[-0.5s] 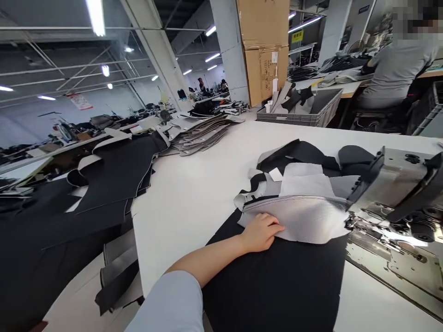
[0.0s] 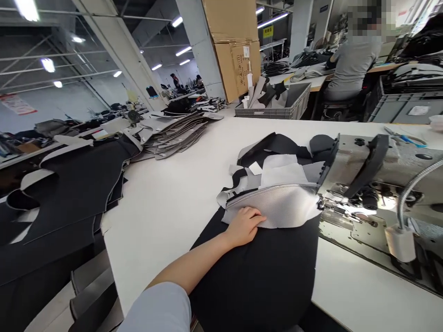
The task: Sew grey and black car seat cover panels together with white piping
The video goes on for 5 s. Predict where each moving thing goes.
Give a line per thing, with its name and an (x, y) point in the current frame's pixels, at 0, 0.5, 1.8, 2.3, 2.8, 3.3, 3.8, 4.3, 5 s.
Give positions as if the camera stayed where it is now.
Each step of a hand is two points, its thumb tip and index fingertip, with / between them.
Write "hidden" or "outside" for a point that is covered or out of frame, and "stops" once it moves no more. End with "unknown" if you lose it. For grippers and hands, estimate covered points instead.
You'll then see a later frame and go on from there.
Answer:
black and grey seat cover: (270, 221) (270, 224) (270, 229) (307, 236) (271, 232) (271, 235) (274, 236) (277, 235) (277, 230)
white strip with black edge: hidden hidden (351, 298) (314, 289) (320, 293) (321, 302) (319, 303) (323, 300) (303, 311)
left hand: (254, 224)/(266, 219) (272, 238)/(286, 239) (312, 317)/(321, 325) (333, 315)/(291, 310) (290, 211)/(303, 207) (299, 209)/(316, 209) (302, 209)/(321, 210) (313, 217)/(318, 215) (307, 217)/(320, 215)

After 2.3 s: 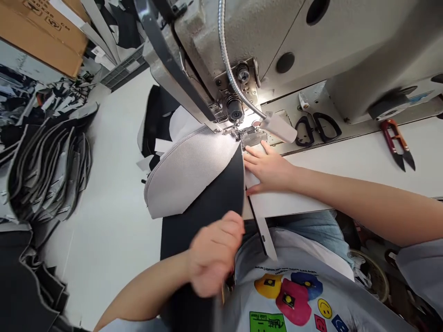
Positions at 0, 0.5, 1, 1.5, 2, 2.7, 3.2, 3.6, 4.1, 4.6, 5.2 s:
black and grey seat cover: (201, 198) (207, 200) (208, 202) (210, 202) (210, 200) (206, 197) (209, 195) (205, 183) (195, 177) (199, 185) (201, 168)
white strip with black edge: (258, 212) (261, 212) (263, 218) (263, 220) (263, 217) (256, 234) hidden hidden hidden hidden hidden
left hand: (218, 274)/(212, 278) (212, 167)/(223, 153) (217, 159)/(235, 145) (218, 158)/(237, 143) (233, 157)/(240, 149) (223, 163)/(239, 149) (228, 174)/(235, 146) (234, 155)/(242, 143) (230, 169)/(237, 146) (212, 128)/(210, 137) (232, 183)/(233, 159)
right hand: (246, 193)/(238, 163) (250, 190)/(240, 165) (251, 187)/(239, 164) (249, 187)/(237, 165) (249, 177)/(238, 168) (240, 210)/(224, 197) (246, 229)/(225, 207) (244, 211)/(229, 203) (244, 201)/(233, 194) (258, 200)/(241, 185) (244, 197)/(233, 189)

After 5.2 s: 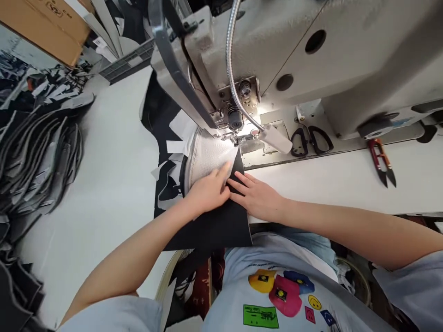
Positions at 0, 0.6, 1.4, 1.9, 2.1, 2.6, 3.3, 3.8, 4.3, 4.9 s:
black and grey seat cover: (197, 171) (198, 171) (193, 157) (198, 160) (198, 156) (191, 146) (193, 146) (186, 138) (182, 132) (178, 122)
left hand: (227, 188)/(229, 164) (230, 175)/(244, 161) (211, 186)/(231, 167) (223, 189)/(235, 171) (226, 192)/(237, 173) (229, 173)/(238, 160) (230, 172)/(239, 159) (226, 164)/(239, 155) (222, 166)/(235, 161) (230, 165)/(235, 162)
right hand: (237, 202)/(228, 193) (238, 199)/(225, 192) (235, 195)/(231, 188) (234, 204)/(228, 197) (235, 202)/(232, 202) (231, 187)/(224, 184) (238, 183)/(231, 184) (239, 177)/(235, 174) (241, 177)/(235, 170) (244, 169)/(238, 161)

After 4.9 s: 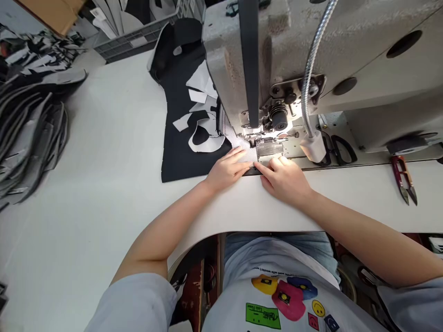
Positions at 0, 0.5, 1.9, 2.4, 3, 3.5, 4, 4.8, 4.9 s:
black and grey seat cover: (197, 115) (193, 101) (203, 89) (131, 166) (132, 147) (130, 181) (136, 218) (152, 216) (151, 217)
left hand: (247, 167)/(251, 164) (245, 147)/(249, 151) (204, 132)/(184, 129) (78, 190)/(88, 189) (121, 187)/(116, 186) (172, 206)/(179, 203) (225, 156)/(233, 143) (241, 158)/(246, 145) (242, 157)/(247, 145)
right hand: (263, 173)/(256, 163) (264, 173)/(256, 165) (263, 182)/(254, 172) unknown

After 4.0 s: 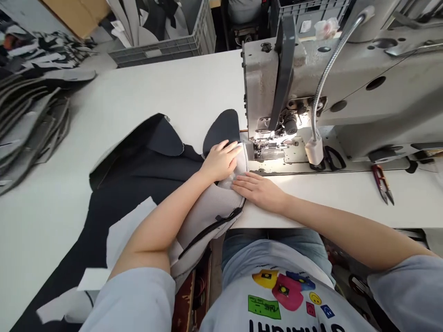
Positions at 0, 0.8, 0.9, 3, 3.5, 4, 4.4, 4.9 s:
black and grey seat cover: (149, 207) (165, 206) (165, 207) (236, 191) (238, 188) (228, 188) (218, 184) (221, 181)
bundle of white piping strips: (431, 166) (431, 166) (431, 166) (435, 211) outside outside outside outside
left hand: (234, 156)/(241, 146) (249, 159)/(252, 148) (250, 158)/(253, 148) (278, 196)/(284, 200) (271, 195)/(281, 199) (271, 195)/(278, 199) stops
right hand: (241, 190)/(231, 186) (260, 191)/(249, 185) (261, 192)/(250, 186) (352, 228)/(352, 226) outside/(418, 231) outside (391, 183)/(399, 185) (346, 296)/(354, 297)

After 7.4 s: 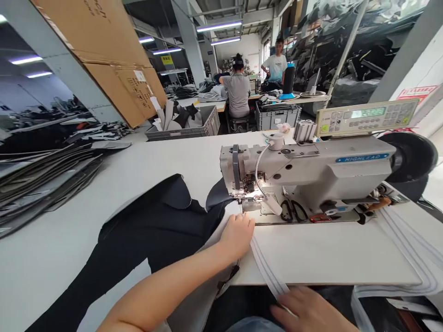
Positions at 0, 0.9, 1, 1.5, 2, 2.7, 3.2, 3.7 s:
black and grey seat cover: (149, 249) (159, 250) (163, 245) (171, 238) (170, 245) (164, 244) stops
white piping strip: (269, 266) (263, 252) (263, 250) (252, 252) (251, 252) (251, 249) (253, 252) (260, 253)
left hand: (246, 236)/(251, 225) (235, 239)/(239, 221) (235, 238)/(239, 220) (226, 231)/(236, 216) (239, 238)/(242, 219) (237, 236)/(241, 219) (234, 235)/(240, 218) (246, 223)/(243, 220)

